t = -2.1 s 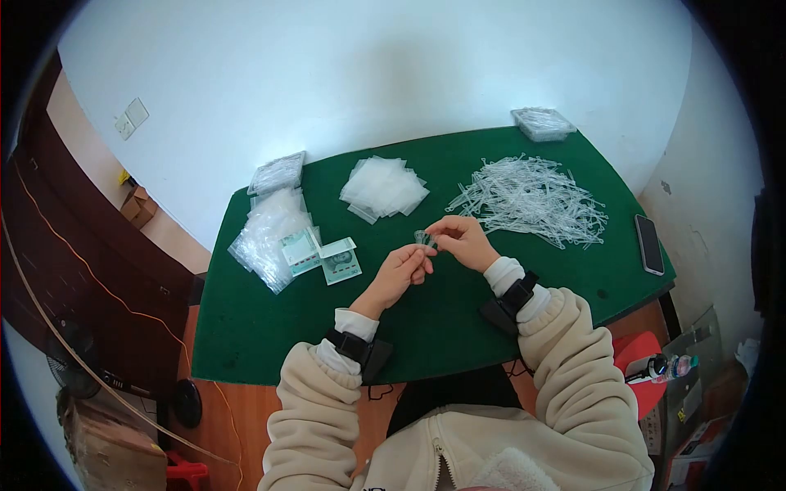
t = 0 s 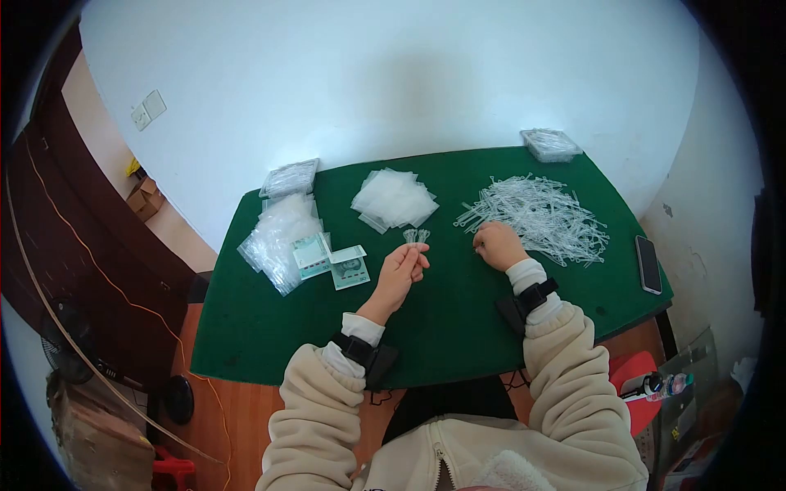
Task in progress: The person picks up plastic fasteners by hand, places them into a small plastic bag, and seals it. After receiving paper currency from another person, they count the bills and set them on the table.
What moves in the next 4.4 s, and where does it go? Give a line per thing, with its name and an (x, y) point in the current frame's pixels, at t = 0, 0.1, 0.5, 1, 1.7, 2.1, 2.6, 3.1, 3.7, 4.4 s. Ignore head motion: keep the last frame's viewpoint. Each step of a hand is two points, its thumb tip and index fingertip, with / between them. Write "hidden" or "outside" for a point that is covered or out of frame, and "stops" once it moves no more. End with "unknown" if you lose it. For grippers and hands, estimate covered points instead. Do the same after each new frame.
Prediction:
bunch of clear plastic fasteners: (415, 242) (415, 242) (414, 241) (414, 242) (420, 246) (427, 249) (429, 251) (430, 253) (435, 273) (434, 272)
single clear plastic fastener: hidden hidden hidden (487, 242) (433, 274) (438, 257) hidden hidden hidden hidden
left hand: (416, 248)/(427, 248) (416, 248)/(427, 248) (415, 248)/(425, 248) (414, 249)/(425, 250) (421, 253)/(429, 255) (427, 257)/(437, 260) (429, 259)/(437, 262) (429, 260)/(439, 262) (437, 273)/(447, 277) (435, 271)/(442, 276)
right hand: (481, 247)/(478, 246) (480, 245)/(478, 245) (501, 233)/(499, 231) (497, 247)/(496, 246) (443, 249)/(441, 248) (444, 244)/(443, 244) (442, 247)/(443, 247) (442, 249)/(439, 247) (442, 262)/(436, 257) (490, 234)/(487, 233)

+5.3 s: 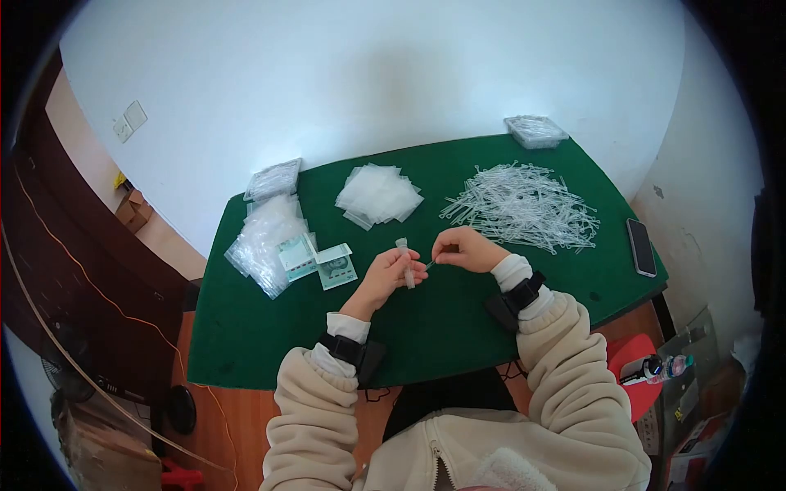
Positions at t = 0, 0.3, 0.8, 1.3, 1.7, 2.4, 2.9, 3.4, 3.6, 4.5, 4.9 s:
bunch of clear plastic fasteners: (407, 263) (417, 274) (419, 274) (419, 259) (419, 260) (394, 248) (398, 252) (408, 262) (417, 270) stops
single clear plastic fastener: hidden hidden hidden hidden hidden (482, 228) (474, 236) (433, 264) (430, 273) (428, 253) (429, 265)
left hand: (409, 254)/(417, 258) (422, 265)/(430, 271) (423, 265)/(433, 272) (423, 264)/(433, 261) (422, 267)/(432, 263) (398, 247)/(408, 246) (403, 249)/(411, 249) (412, 257)/(419, 259) (422, 267)/(431, 270) stops
right hand: (440, 259)/(440, 256) (435, 263)/(433, 254) (430, 252)/(423, 237) (428, 252)/(423, 239) (428, 255)/(421, 234) (486, 228)/(484, 226) (482, 240)/(483, 239) (446, 260)/(446, 256) (438, 275)/(437, 270) (438, 246)/(432, 239) (437, 255)/(433, 251)

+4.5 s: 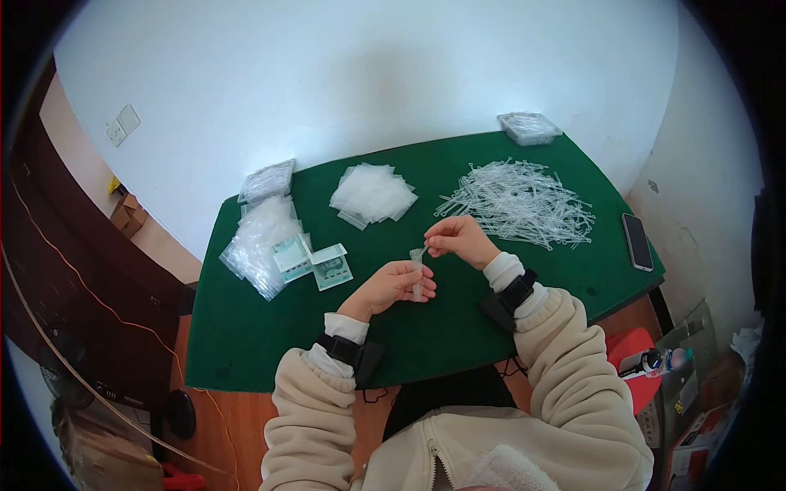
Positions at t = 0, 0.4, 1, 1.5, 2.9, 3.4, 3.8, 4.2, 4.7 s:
bunch of clear plastic fasteners: (416, 275) (415, 273) (419, 279) (414, 254) (413, 254) (413, 253) (413, 254) (411, 252) (336, 232)
left hand: (420, 272)/(429, 276) (419, 268)/(430, 272) (424, 276)/(433, 281) (417, 263)/(422, 258) (416, 266)/(416, 266) (417, 266)/(416, 267) (416, 266)/(413, 269) (417, 264)/(417, 263) (342, 231)/(350, 226)
right hand: (433, 244)/(427, 237) (433, 253)/(428, 249) (429, 254)/(427, 249) (417, 260)/(418, 255) (415, 263)/(419, 257) (415, 262)/(421, 257) (415, 262)/(421, 257) (414, 260)/(419, 255) (364, 224)/(364, 202)

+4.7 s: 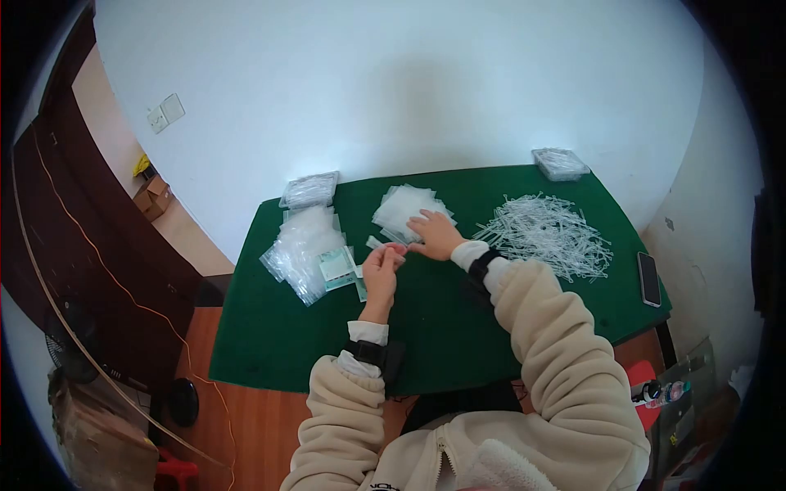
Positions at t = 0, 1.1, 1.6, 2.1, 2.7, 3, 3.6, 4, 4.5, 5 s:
bunch of clear plastic fasteners: (384, 249) (387, 249) (399, 254) (404, 255) (441, 286) (449, 287) (455, 299) (452, 298) (441, 286) (443, 293)
small clear zip bag: (414, 227) (449, 287) (431, 270) (423, 269) (441, 329) (448, 325) (451, 335) (451, 296) (442, 283) (444, 290)
left hand: (391, 248)/(397, 245) (391, 246)/(397, 242) (401, 251)/(407, 245) (408, 254)/(415, 250) (447, 288)/(454, 290) (445, 286)/(449, 284) (441, 312)/(438, 302) (443, 281)/(439, 275) (426, 262)/(424, 262) (429, 265)/(427, 276)
right hand: (408, 244)/(410, 223) (456, 309)/(420, 284) (432, 285)/(429, 238) (423, 283)/(424, 236) (434, 267)/(437, 272) (443, 266)/(447, 270) (449, 279)/(453, 280) (451, 265)/(449, 269) (452, 278)/(450, 278) (453, 278)/(458, 286)

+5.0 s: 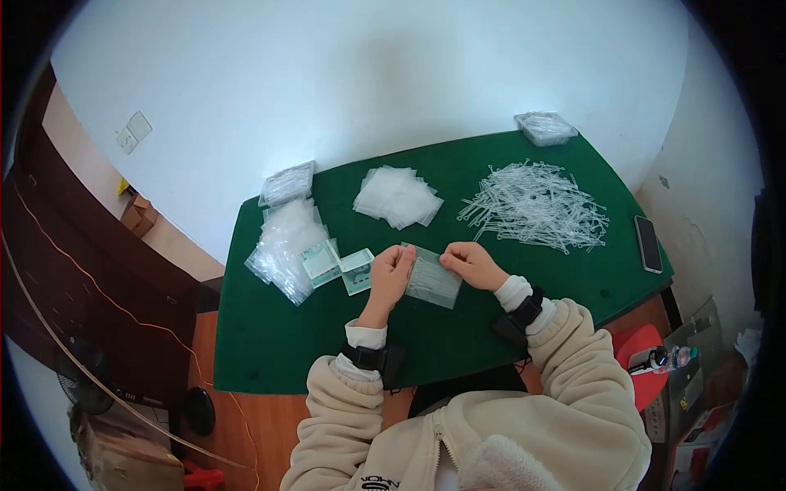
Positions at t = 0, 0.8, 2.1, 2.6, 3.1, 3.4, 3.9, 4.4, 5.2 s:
bunch of clear plastic fasteners: (431, 280) (434, 262) (445, 305) (451, 298) (450, 290) (455, 296) (446, 288) (452, 294) (445, 288)
small clear zip bag: (431, 276) (433, 260) (444, 302) (450, 294) (449, 286) (453, 292) (445, 284) (451, 291) (444, 285)
left hand: (413, 252)/(413, 263) (413, 252)/(412, 235) (437, 272)/(431, 271) (433, 270)/(430, 269) (426, 271)/(422, 268) (433, 273)/(430, 269) (421, 269)/(416, 268) (424, 271)/(421, 269) (430, 268)/(425, 265)
right hand: (440, 264)/(446, 270) (449, 252)/(447, 243) (443, 263)/(442, 270) (447, 259)/(448, 258) (452, 251)/(453, 247) (445, 270)/(445, 266) (462, 248)/(465, 247) (449, 264)/(452, 260) (453, 252)/(457, 251)

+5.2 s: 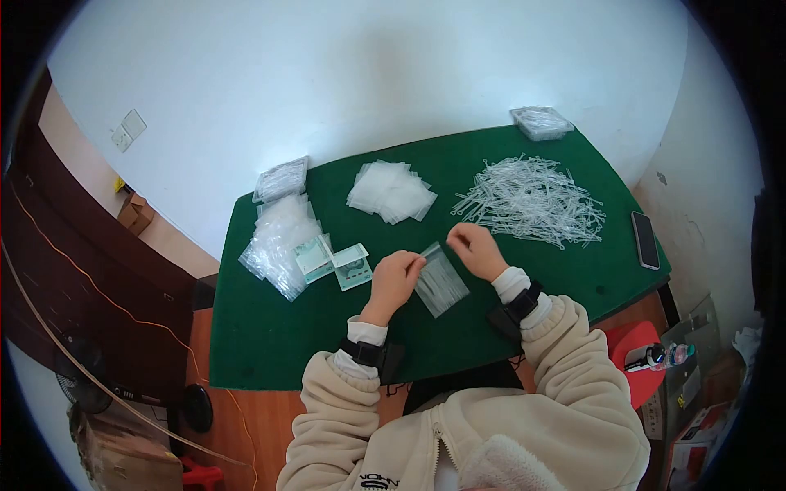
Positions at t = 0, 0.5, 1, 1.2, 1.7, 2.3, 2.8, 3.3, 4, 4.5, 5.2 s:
bunch of clear plastic fasteners: (438, 284) (438, 255) (444, 255) (438, 255) (428, 261) (451, 300) (447, 293) (454, 279) (434, 312) (378, 348) (358, 352)
small clear zip bag: (437, 280) (437, 251) (441, 251) (434, 254) (426, 256) (449, 296) (446, 289) (453, 275) (431, 308) (375, 345) (355, 349)
folded green banknote: (351, 266) (351, 266) (351, 266) (351, 266) (351, 266) (351, 266) (351, 266) (351, 266) (351, 266) (349, 269) (316, 269)
left hand: (423, 263)/(418, 260) (414, 250)/(416, 255) (417, 252)/(423, 236) (414, 253)/(419, 246) (405, 248)/(405, 253) (436, 273)/(431, 280) (428, 266)/(425, 271) (420, 265)/(420, 270) (426, 294)/(415, 300) (357, 347)/(361, 350) (335, 351)/(342, 352)
right hand: (446, 247)/(451, 246) (453, 233)/(457, 241) (454, 230)/(459, 239) (451, 234)/(453, 241) (450, 236)/(453, 245) (435, 263)/(439, 264) (438, 256)/(442, 256) (449, 240)/(453, 243) (428, 265)/(432, 266) (356, 260)/(342, 241) (322, 248)/(319, 244)

